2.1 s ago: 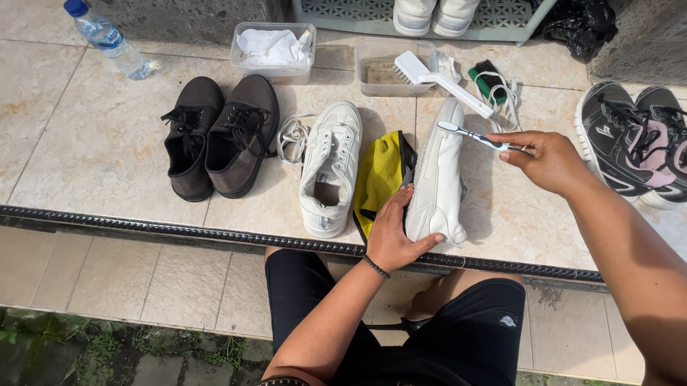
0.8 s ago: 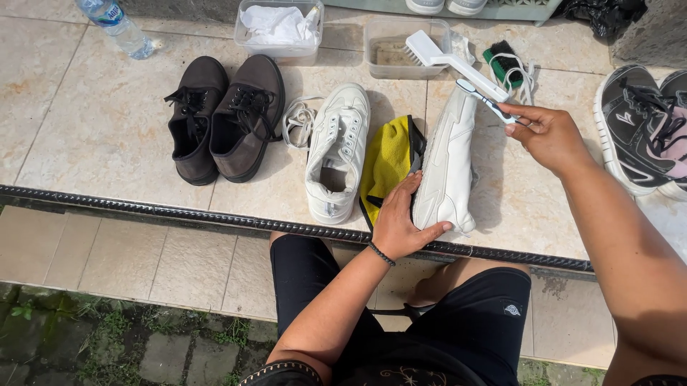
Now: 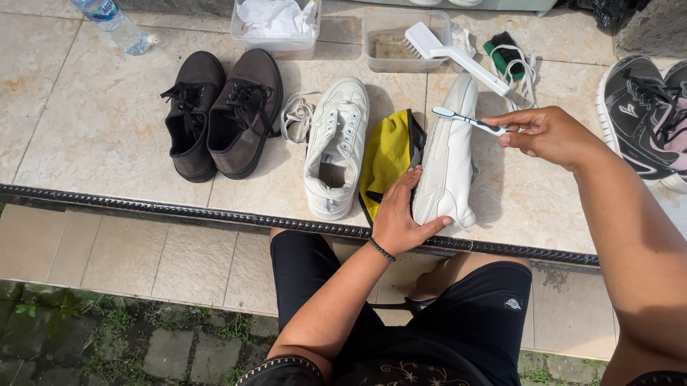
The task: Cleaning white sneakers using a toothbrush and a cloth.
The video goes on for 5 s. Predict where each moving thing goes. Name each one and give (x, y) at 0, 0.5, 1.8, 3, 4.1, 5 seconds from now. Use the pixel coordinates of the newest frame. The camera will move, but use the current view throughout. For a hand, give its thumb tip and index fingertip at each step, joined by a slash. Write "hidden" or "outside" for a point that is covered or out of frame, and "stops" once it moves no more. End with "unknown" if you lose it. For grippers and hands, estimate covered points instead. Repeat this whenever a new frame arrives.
blue and white toothbrush: (477, 123) (487, 121) (474, 152) (468, 167) (477, 162) (470, 199)
right hand: (499, 141)/(484, 123) (507, 144)/(498, 121) (498, 168)/(483, 151) (493, 182)/(475, 166) (500, 180)/(488, 161) (497, 212)/(478, 195)

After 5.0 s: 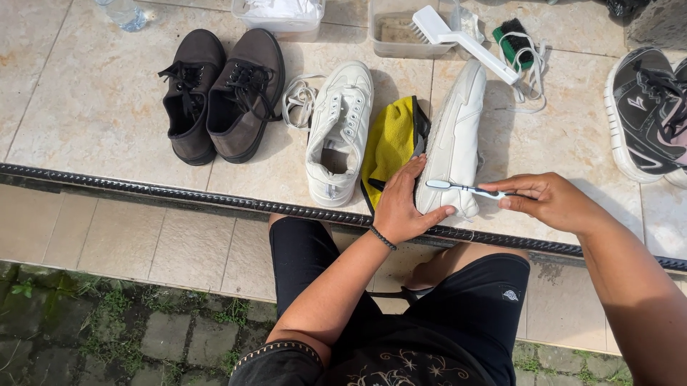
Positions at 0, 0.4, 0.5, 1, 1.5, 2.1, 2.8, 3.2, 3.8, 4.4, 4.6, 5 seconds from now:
blue and white toothbrush: (473, 191) (471, 198) (480, 162) (488, 136) (488, 124) (493, 112) (483, 134) (491, 120) (493, 119) (505, 161) stops
left hand: (451, 211)/(423, 160) (452, 213)/(423, 161) (451, 212)/(423, 161) (451, 212)/(422, 162) (452, 212)/(423, 161) (452, 213)/(423, 162) (451, 213)/(423, 162) (452, 213)/(424, 162) (451, 213)/(423, 162) (398, 181)/(395, 169) (381, 185)/(390, 161) (385, 171)/(386, 167)
right hand: (501, 205)/(483, 187) (499, 203)/(480, 188) (502, 179)/(490, 161) (509, 156)/(500, 135) (505, 143)/(499, 123) (513, 134)/(505, 113) (507, 156)/(496, 133) (513, 139)/(505, 119) (506, 141)/(505, 120) (482, 182)/(484, 171) stops

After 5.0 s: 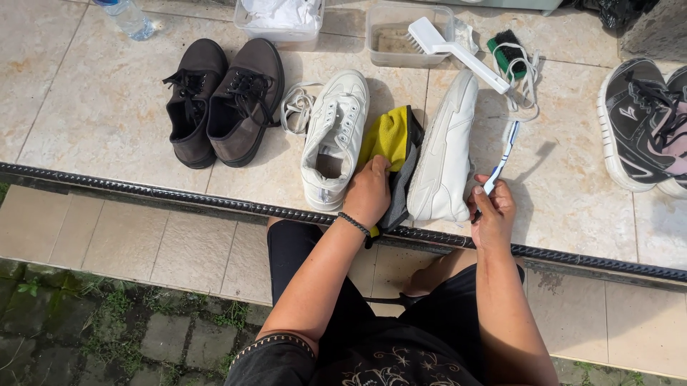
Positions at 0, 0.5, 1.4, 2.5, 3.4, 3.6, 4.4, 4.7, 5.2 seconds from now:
blue and white toothbrush: (499, 167) (497, 168) (496, 174) (497, 182) (497, 181) (499, 184) (495, 181) (498, 175) (491, 180)
yellow and grey cloth: (393, 150) (423, 137) (416, 118) (427, 132) (425, 139) (423, 141) (424, 169) (420, 191) (410, 185)
white sneaker: (444, 152) (445, 165) (449, 169) (452, 166) (453, 172) (451, 169) (453, 153) stops
left hand: (383, 174)/(384, 170) (455, 94)/(462, 96) (476, 111)/(473, 97) (444, 130)/(477, 109) (467, 136)/(467, 108) (459, 156)/(460, 133) (448, 175)/(449, 171) (455, 213)/(450, 187) (402, 187)/(409, 188)
right hand: (475, 188)/(479, 178) (474, 188)/(477, 179) (456, 201)/(479, 183) (458, 199)/(476, 199) (458, 199)/(476, 201) (458, 197)/(476, 198) (451, 197)/(471, 199) (453, 204)/(478, 198) (452, 196)/(471, 196)

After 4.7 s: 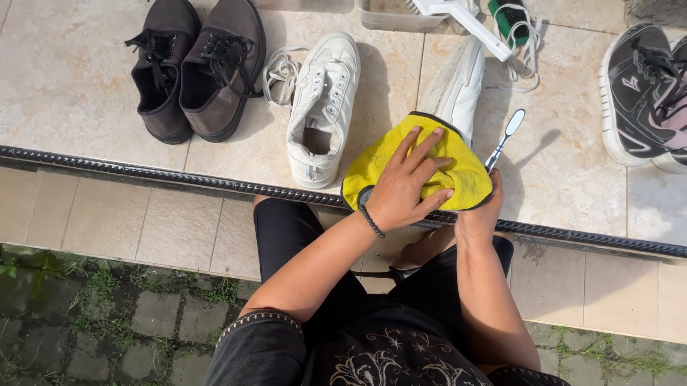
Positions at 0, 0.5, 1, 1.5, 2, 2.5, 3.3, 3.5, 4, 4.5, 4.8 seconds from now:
blue and white toothbrush: (498, 149) (490, 154) (488, 153) (489, 152) (490, 150) (488, 152) (488, 154) (489, 156) (488, 157) (487, 164) (500, 164)
yellow and grey cloth: (416, 166) (406, 160) (412, 167) (412, 167) (414, 170) (411, 176) (404, 175) (405, 176) (408, 179) (385, 171) (422, 173)
white sneaker: (451, 116) (449, 120) (447, 118) (449, 118) (449, 118) (447, 120) (444, 122) (445, 122) (447, 122) (445, 132) (453, 119)
left hand: (453, 190)/(449, 162) (397, 162)/(404, 163) (409, 186)/(419, 170) (417, 185)/(425, 167) (424, 187)/(430, 167) (429, 200)/(422, 164) (400, 186)/(405, 161) (417, 195)/(406, 154) (424, 199)/(410, 153) (365, 167)/(379, 158) (427, 188)/(437, 159)
right hand: (450, 180)/(475, 173) (449, 171)/(469, 171) (444, 178)/(466, 173) (441, 177)/(466, 173) (442, 180)/(470, 168) (442, 181)/(467, 172) (443, 183)/(464, 176) (446, 180)/(465, 177) (443, 180)/(463, 177) (447, 178)/(463, 181) (447, 184)/(465, 183)

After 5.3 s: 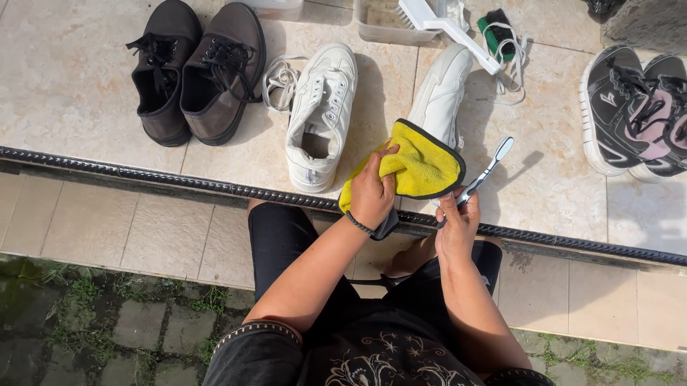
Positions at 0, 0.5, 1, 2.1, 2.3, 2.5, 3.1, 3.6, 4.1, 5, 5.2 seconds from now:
blue and white toothbrush: (480, 178) (478, 163) (508, 167) (497, 179) (492, 177) (487, 175) (484, 173) (474, 167) (458, 124) (467, 146) (455, 120)
yellow and grey cloth: (411, 167) (403, 164) (405, 172) (362, 155) (369, 152) (372, 117) (391, 134) (365, 133) stops
white sneaker: (435, 116) (424, 114) (416, 131) (424, 142) stops
left hand: (387, 167)/(393, 152) (379, 167)/(375, 158) (374, 163)/(385, 148) (350, 171)/(344, 151) (339, 144)/(342, 106) (339, 102)/(350, 62) (437, 163)/(410, 121) (402, 153)/(411, 106) (426, 158)/(411, 109) (417, 144)/(395, 99) (417, 144)/(397, 100)
right hand: (446, 190)/(453, 193) (441, 172)/(454, 175) (448, 183)/(473, 184) (458, 188)/(472, 196) (454, 187)/(466, 194) (451, 188)/(459, 194) (454, 187)/(459, 185) (474, 191)/(480, 165) (467, 145)/(465, 124) (479, 168)/(477, 147) (464, 139)/(462, 119)

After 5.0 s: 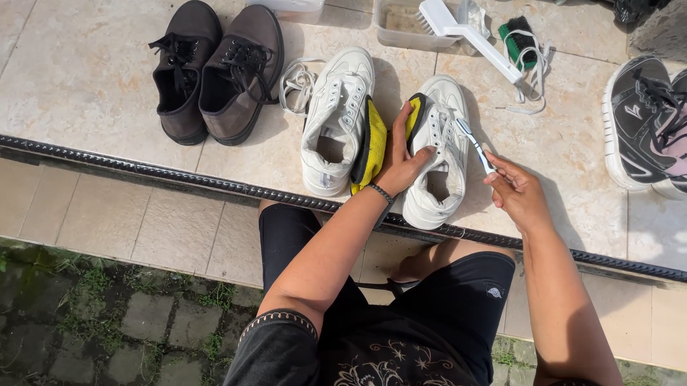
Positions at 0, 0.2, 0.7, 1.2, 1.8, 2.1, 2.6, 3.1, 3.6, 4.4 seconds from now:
blue and white toothbrush: (481, 153) (469, 127) (472, 125) (474, 120) (466, 111) (470, 117) (464, 109) (464, 105) (470, 106) (465, 103)
right hand: (492, 176)/(490, 155) (477, 147)/(476, 126) (482, 145)/(479, 125) (486, 139)/(482, 119) (475, 128)/(472, 109) (484, 133)/(478, 115) (475, 126)/(472, 107) (475, 121)/(471, 102) (484, 121)/(479, 104) (482, 115)/(473, 98)

